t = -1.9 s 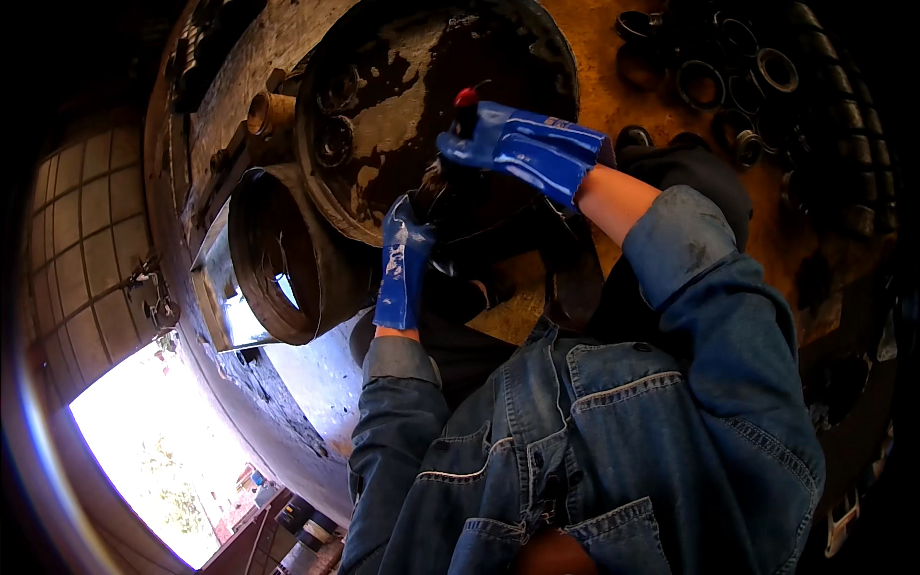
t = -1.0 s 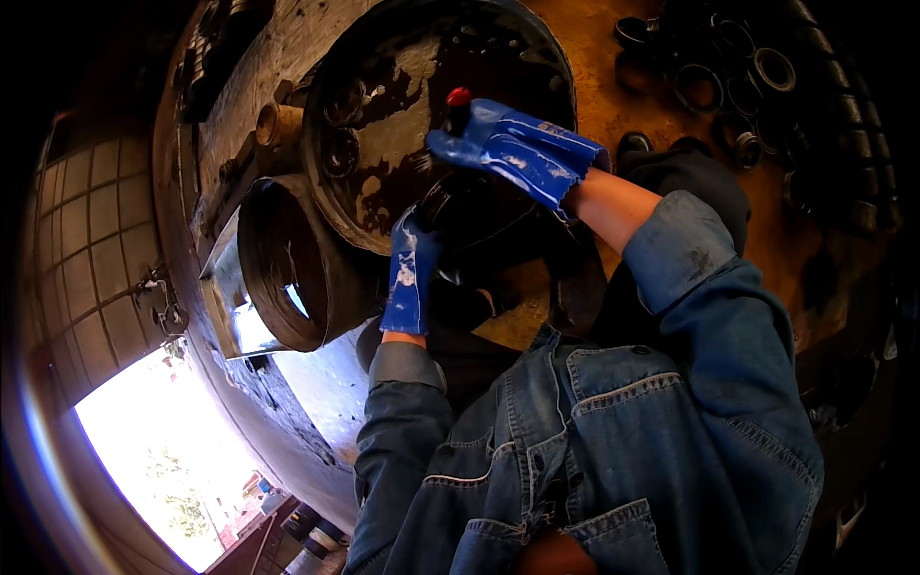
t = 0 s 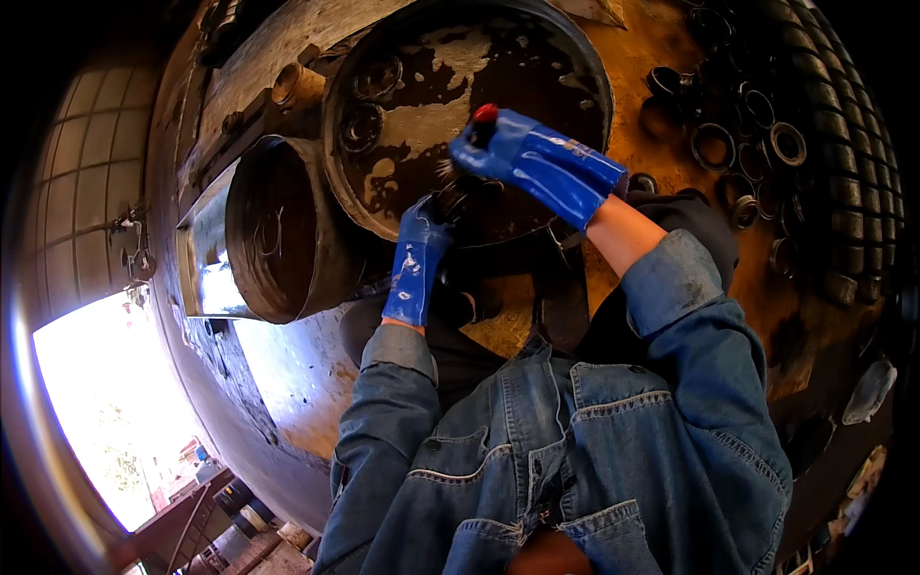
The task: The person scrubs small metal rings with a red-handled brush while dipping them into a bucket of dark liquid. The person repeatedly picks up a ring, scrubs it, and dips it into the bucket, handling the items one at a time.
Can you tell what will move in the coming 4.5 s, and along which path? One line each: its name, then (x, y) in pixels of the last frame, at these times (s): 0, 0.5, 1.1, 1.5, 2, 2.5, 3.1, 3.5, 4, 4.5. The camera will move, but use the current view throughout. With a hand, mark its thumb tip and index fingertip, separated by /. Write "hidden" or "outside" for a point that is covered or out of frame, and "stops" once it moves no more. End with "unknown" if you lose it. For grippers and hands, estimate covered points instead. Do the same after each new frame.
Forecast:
black brush with red-tipped handle: (474, 142) (519, 132) (513, 134) (464, 159) (455, 177) (497, 156) (471, 161) (441, 184) (495, 155) (460, 152)
left hand: (453, 210)/(447, 196) (454, 216)/(444, 199) (460, 210)/(450, 194) (459, 216)/(449, 200) (459, 217)/(452, 200) (474, 200)/(454, 170) (454, 217)/(443, 197) (456, 217)/(444, 199) (468, 195)/(449, 171) (456, 218)/(448, 202)
right hand: (456, 157)/(474, 157) (499, 142)/(509, 153) (500, 134)/(518, 142) (451, 168)/(468, 166) (442, 175)/(458, 170) (503, 157)/(514, 153) (459, 163)/(473, 164) (433, 181)/(450, 176) (499, 162)/(508, 159) (438, 160)/(446, 161)

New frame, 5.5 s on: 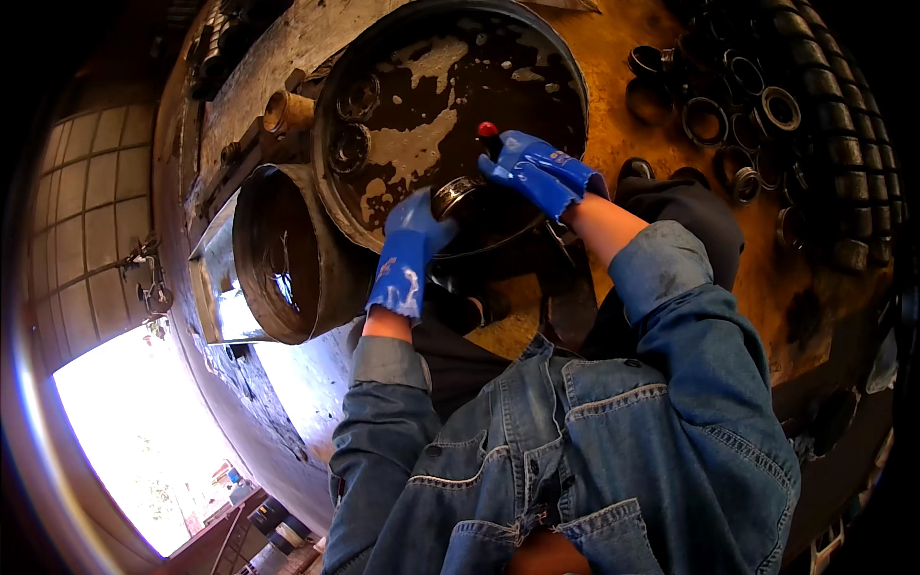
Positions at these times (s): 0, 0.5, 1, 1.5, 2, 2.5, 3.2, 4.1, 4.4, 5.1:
black brush with red-tipped handle: (492, 149) (466, 133) (469, 147) (497, 143) (488, 124) (478, 143) (489, 149) (484, 140) (430, 180) (499, 130)
grooved metal ring: (463, 203) (449, 213) (456, 208) (459, 205) (455, 208) (453, 207) (465, 203) (453, 207) (443, 219) (468, 198)
left hand: (449, 217)/(432, 192) (447, 225)/(432, 204) (450, 230)/(441, 211) (447, 221)/(431, 198) (458, 210)/(445, 187) (448, 223)/(439, 207) (453, 203)/(437, 178) (447, 226)/(439, 210) (443, 228)/(433, 216) (457, 205)/(443, 185)
right hand: (479, 157)/(496, 157) (439, 147)/(463, 152) (446, 166)/(460, 162) (476, 149)/(493, 149) (469, 136)/(486, 143) (462, 146)/(480, 146) (482, 155)/(494, 156) (462, 152)/(478, 149) (414, 186)/(434, 179) (481, 138)/(489, 147)

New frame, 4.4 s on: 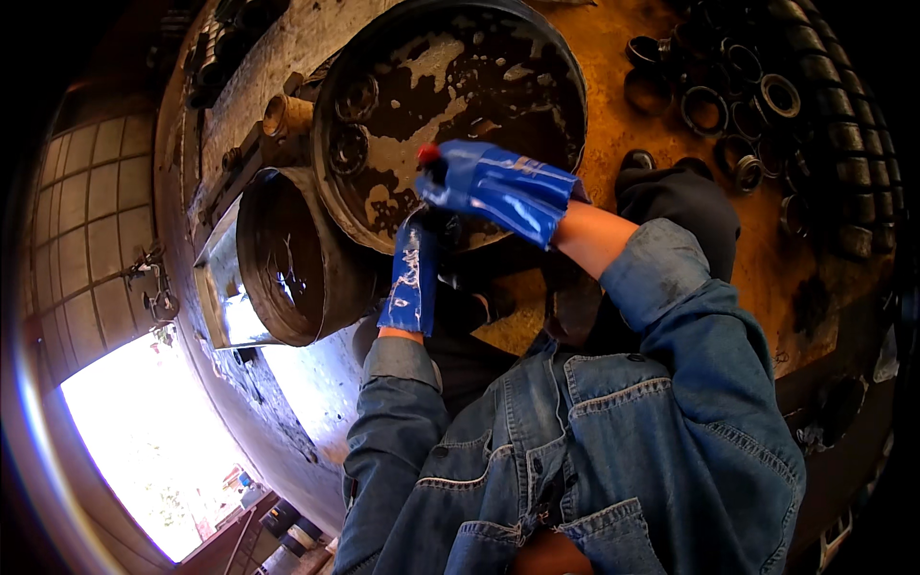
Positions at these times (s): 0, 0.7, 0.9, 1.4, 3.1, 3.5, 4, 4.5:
black brush with red-tipped handle: (436, 174) (503, 123) (465, 125) (481, 119) (488, 138) (484, 159) (484, 141) (478, 145)
grooved metal ring: (450, 213) (474, 192) (450, 205) (461, 204) (461, 213) (455, 201) (457, 195) (464, 195)
left hand: (450, 222)/(440, 210) (463, 199)/(449, 179) (447, 223)/(434, 203) (454, 222)/(442, 204) (447, 227)/(443, 196) (435, 204)/(420, 193) (451, 208)/(448, 200) (453, 213)/(450, 195)
right hand: (419, 181)/(440, 173) (485, 131)/(494, 140) (454, 138)/(464, 153) (450, 134)/(472, 146) (472, 141)/(492, 144) (468, 172)/(485, 179) (458, 162)/(470, 162) (454, 164)/(468, 174)

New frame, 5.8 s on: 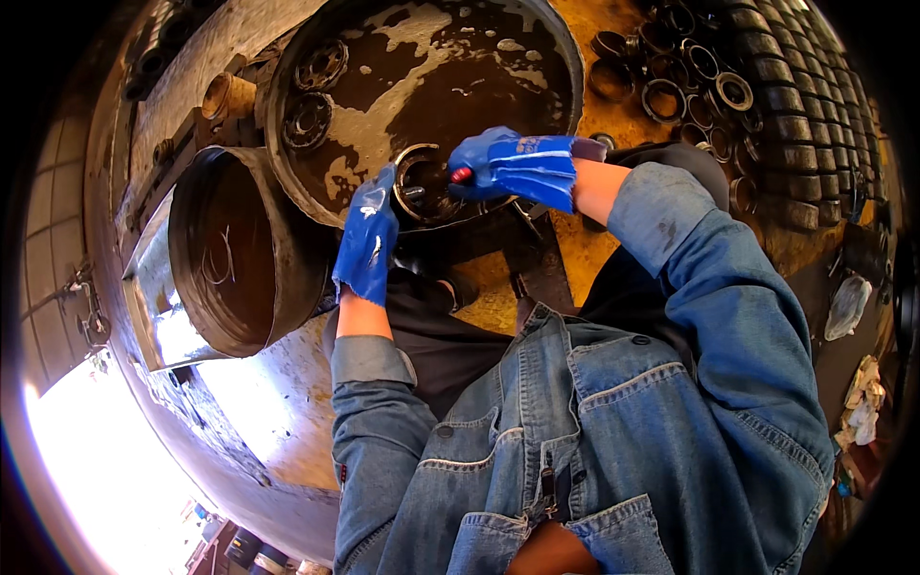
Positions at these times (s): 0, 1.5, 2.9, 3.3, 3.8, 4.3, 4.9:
black brush with red-tipped handle: (457, 180) (450, 157) (444, 169) (469, 162) (456, 160) (441, 166) (445, 180)
left hand: (392, 180)/(396, 166) (378, 195)/(390, 171) (394, 198)/(400, 171) (391, 183)/(399, 174) (394, 170)/(405, 173) stops
right hand: (459, 188)/(469, 179) (431, 156)/(420, 168) (428, 163)/(416, 155) (455, 171)/(476, 171) (434, 162)/(433, 180) (445, 179)/(450, 174) (452, 178)/(459, 169)

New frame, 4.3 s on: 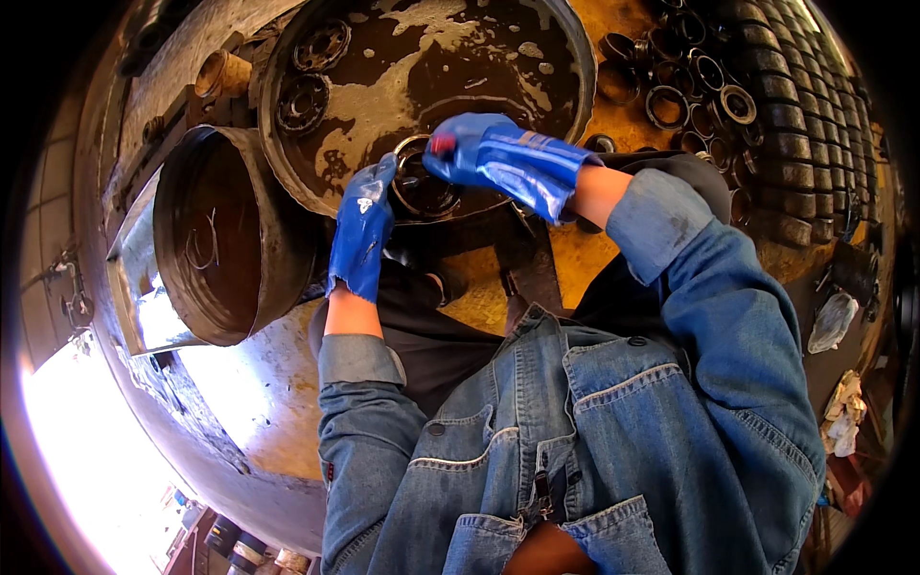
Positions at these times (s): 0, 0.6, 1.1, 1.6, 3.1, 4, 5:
black brush with red-tipped handle: (440, 158) (442, 173) (448, 164) (460, 177) (462, 199) (449, 147) (467, 144)
left hand: (391, 161)/(397, 165) (390, 158)/(399, 166) (391, 155)/(405, 166) (392, 155)/(402, 165) (390, 157)/(404, 169) (389, 159)/(390, 161) (406, 147)/(401, 163)
right hand: (443, 172)/(448, 167) (449, 171)/(457, 162) (442, 151)/(421, 147) (459, 182)/(470, 177) (440, 184)/(412, 182) (432, 142)/(425, 160) (455, 173)/(458, 179)

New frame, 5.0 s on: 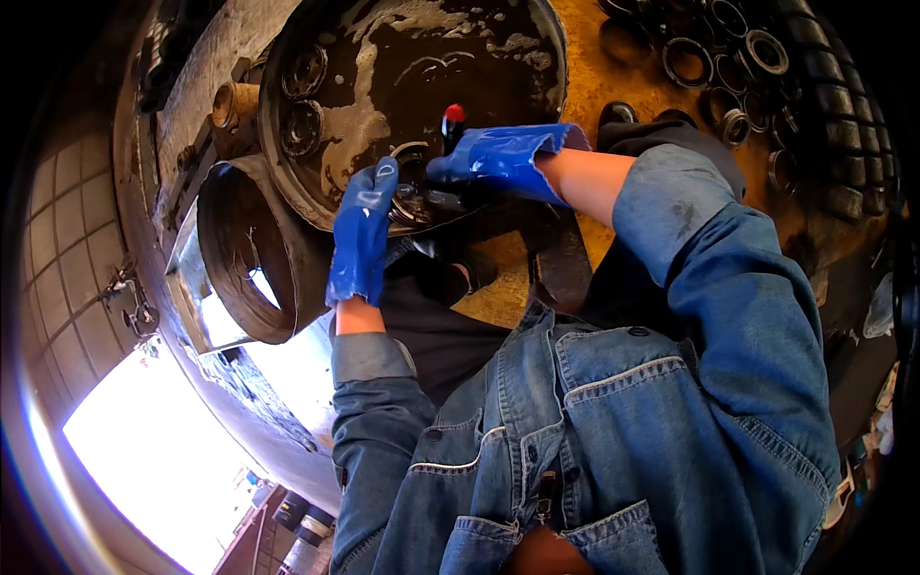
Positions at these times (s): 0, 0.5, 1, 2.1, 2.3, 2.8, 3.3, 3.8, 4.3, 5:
black brush with red-tipped handle: (450, 144) (444, 136) (445, 139) (428, 175) (449, 125) (434, 171) (447, 136) (446, 124) (431, 173) (435, 158)
left hand: (390, 159)/(397, 170) (424, 167)/(388, 161) (403, 160)/(391, 167) (409, 158)/(399, 158) (415, 175)/(387, 172) (415, 157)/(398, 158) (411, 182)/(382, 169) (410, 190)/(377, 175) (412, 177)/(399, 154) (412, 188)/(407, 178)
right hand: (438, 177)/(450, 178) (442, 158)/(454, 158) (442, 172)/(448, 176) (444, 185)/(450, 176) (437, 151)/(449, 158) (444, 180)/(449, 174) (445, 168)/(455, 173) (435, 164)/(448, 160) (449, 178)/(453, 169) (441, 167)/(451, 157)

